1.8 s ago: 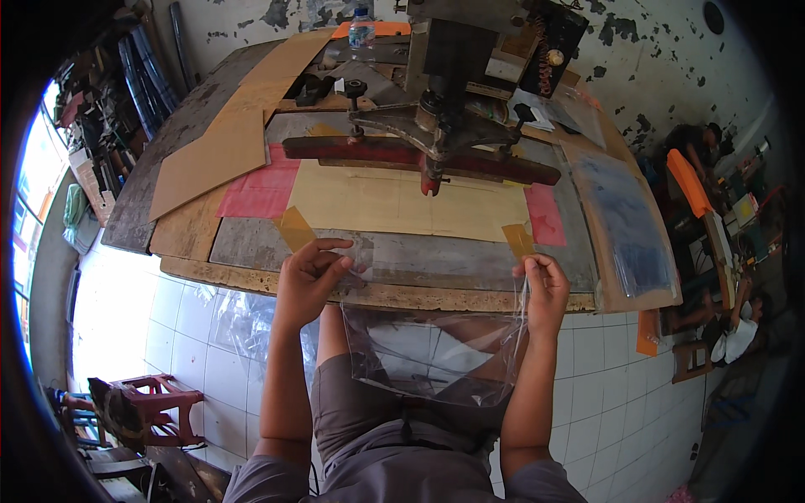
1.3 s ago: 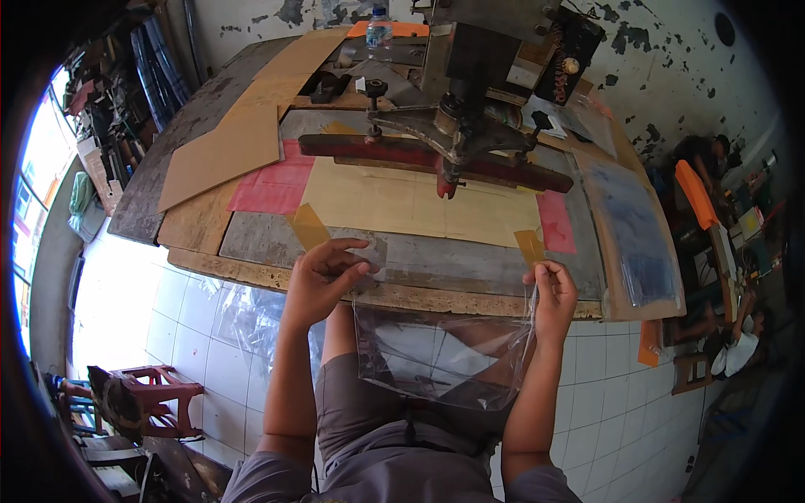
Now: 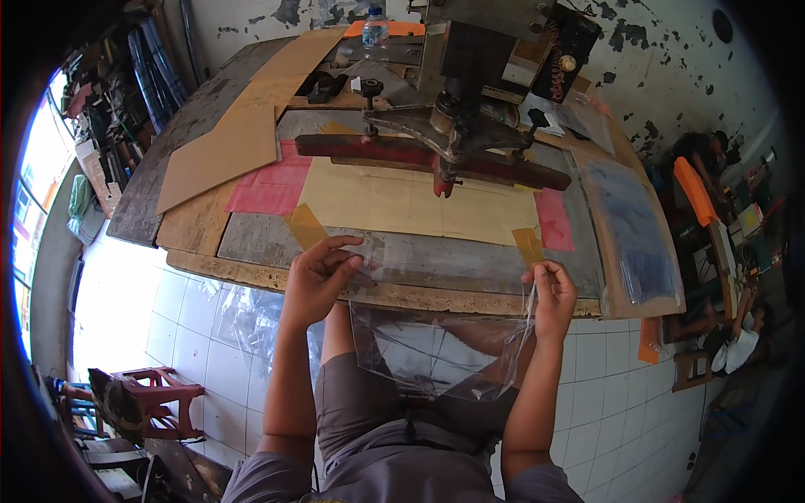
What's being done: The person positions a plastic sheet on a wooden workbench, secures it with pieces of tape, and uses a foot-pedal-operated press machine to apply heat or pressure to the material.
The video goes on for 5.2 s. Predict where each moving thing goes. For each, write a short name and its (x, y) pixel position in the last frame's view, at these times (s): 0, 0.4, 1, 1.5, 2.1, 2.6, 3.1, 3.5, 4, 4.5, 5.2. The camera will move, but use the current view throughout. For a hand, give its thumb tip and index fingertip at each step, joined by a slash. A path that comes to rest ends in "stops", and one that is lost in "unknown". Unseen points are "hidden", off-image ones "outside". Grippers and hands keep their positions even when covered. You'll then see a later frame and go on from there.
clear plastic bag: (441, 321) (441, 319) (441, 319) (439, 319) (440, 319) (443, 322) (442, 320) (443, 323) (453, 308) (474, 309) (479, 310)
right hand: (539, 267)/(534, 267) (534, 273)/(528, 273) (534, 273)/(528, 280) (530, 277)/(529, 275) (533, 276)/(527, 282) (538, 269)/(531, 271) (534, 272)/(533, 262) (533, 272)/(533, 268) (564, 273)/(563, 270) (604, 272)/(603, 265) (603, 274)/(602, 266)

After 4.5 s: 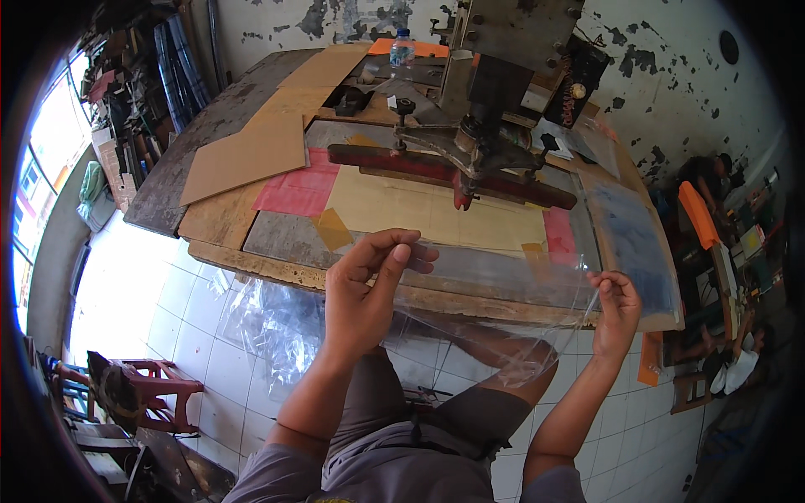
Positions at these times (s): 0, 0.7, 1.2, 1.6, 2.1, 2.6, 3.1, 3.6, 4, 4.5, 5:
clear plastic bag: (488, 308) (492, 308) (460, 304) (447, 324) (448, 325) (457, 347) (462, 343) (465, 330) (459, 321) (452, 280) (456, 291)
left hand: (405, 247)/(412, 238) (403, 245)/(416, 239) (376, 250)/(384, 246) (362, 292)/(370, 291) (362, 291)/(367, 289) (353, 261)/(361, 254) (359, 259)/(367, 261) (370, 263)/(378, 263) (376, 247)/(376, 252) (387, 202)/(386, 195) (385, 211)/(389, 206)
right hand: (604, 281)/(603, 275) (604, 283)/(603, 277) (554, 294)/(557, 293) (528, 321)/(533, 315) (534, 319)/(539, 316) (571, 295)/(566, 297) (581, 288)/(573, 290) (577, 281)/(570, 285) (560, 266)/(557, 269) (518, 224)/(527, 223) (528, 230)/(524, 224)

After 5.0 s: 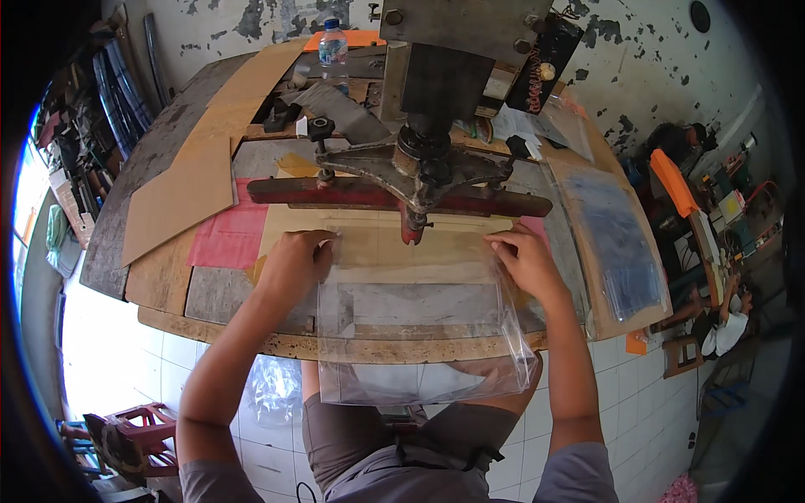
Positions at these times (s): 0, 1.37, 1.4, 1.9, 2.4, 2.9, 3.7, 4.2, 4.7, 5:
clear plastic bag: (421, 317) (417, 315) (417, 315) (417, 313) (418, 308) (418, 304) (417, 296) stops
left hand: (325, 248)/(330, 239) (325, 240)/(326, 231) (326, 239)/(325, 231) (325, 239)/(326, 230) (327, 236)/(328, 227) (327, 237)/(329, 228) (278, 346)/(265, 319) (287, 352)/(263, 331) stops
right hand: (496, 243)/(491, 236) (495, 239)/(489, 229) (495, 238)/(489, 229) (495, 241)/(490, 232) (497, 241)/(490, 228) (496, 240)/(491, 230) (543, 317)/(546, 301) (537, 350)/(541, 322) stops

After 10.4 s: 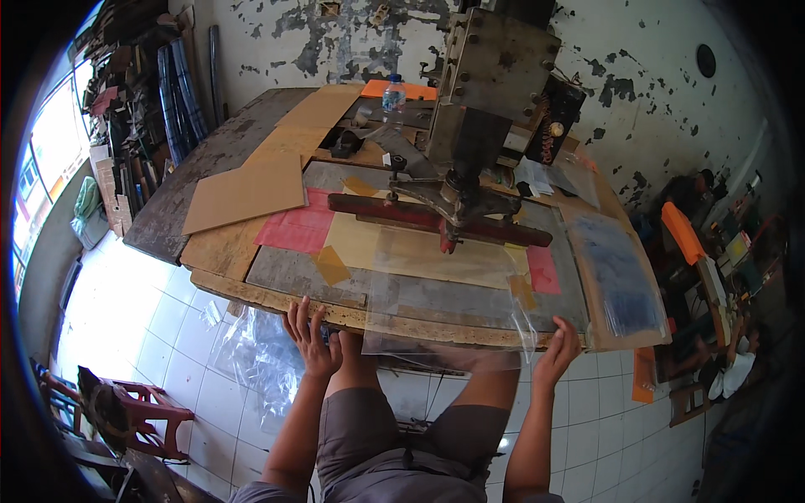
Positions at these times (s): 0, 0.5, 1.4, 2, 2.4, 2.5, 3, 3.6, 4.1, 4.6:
clear plastic bag: (447, 296) (449, 294) (444, 303) (444, 303) (448, 303) (449, 303) (449, 312) (445, 320) (449, 311) (448, 310)
left hand: (334, 332)/(320, 307) (343, 277)/(341, 268) (376, 242)/(372, 233) (375, 241)/(372, 231) (382, 246)/(375, 233) (384, 246)/(373, 235) (385, 255)/(388, 246) (375, 253)/(376, 248) (374, 247)/(369, 239) (375, 248)/(370, 235)
right hand: (562, 331)/(554, 321) (522, 257)/(526, 265) (510, 259)/(515, 259) (516, 257)/(518, 258) (523, 255)/(524, 256) (523, 255)/(524, 255) (521, 265)/(523, 264) (529, 278)/(525, 276) (530, 270)/(528, 267) (530, 270)/(528, 267)

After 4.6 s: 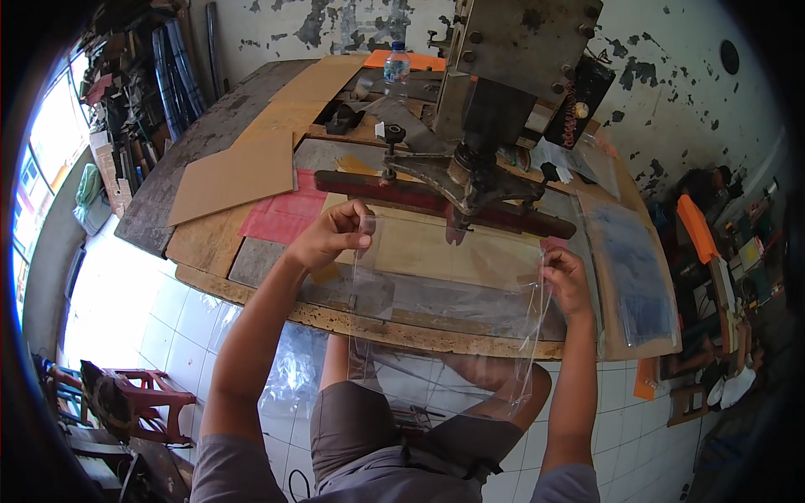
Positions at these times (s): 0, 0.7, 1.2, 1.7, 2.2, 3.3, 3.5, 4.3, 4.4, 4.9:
clear plastic bag: (450, 316) (451, 318) (450, 319) (449, 318) (450, 322) (446, 351) (442, 350) stops
left hand: (367, 243)/(362, 228) (372, 237)/(382, 220) (377, 241)/(386, 230) (379, 238)/(391, 229) (386, 234)/(388, 229) (368, 286)/(365, 273) (364, 283)/(360, 269) (365, 287)/(360, 251) (363, 288)/(363, 265) (356, 296)/(359, 301)
right hand: (546, 271)/(544, 266) (550, 273)/(546, 257) (548, 273)/(544, 258) (546, 273)/(541, 258) (544, 271)/(539, 257) (545, 302)/(541, 300) (542, 303)/(538, 299) (541, 302)/(539, 296) (540, 303)/(539, 296) (540, 310)/(540, 306)

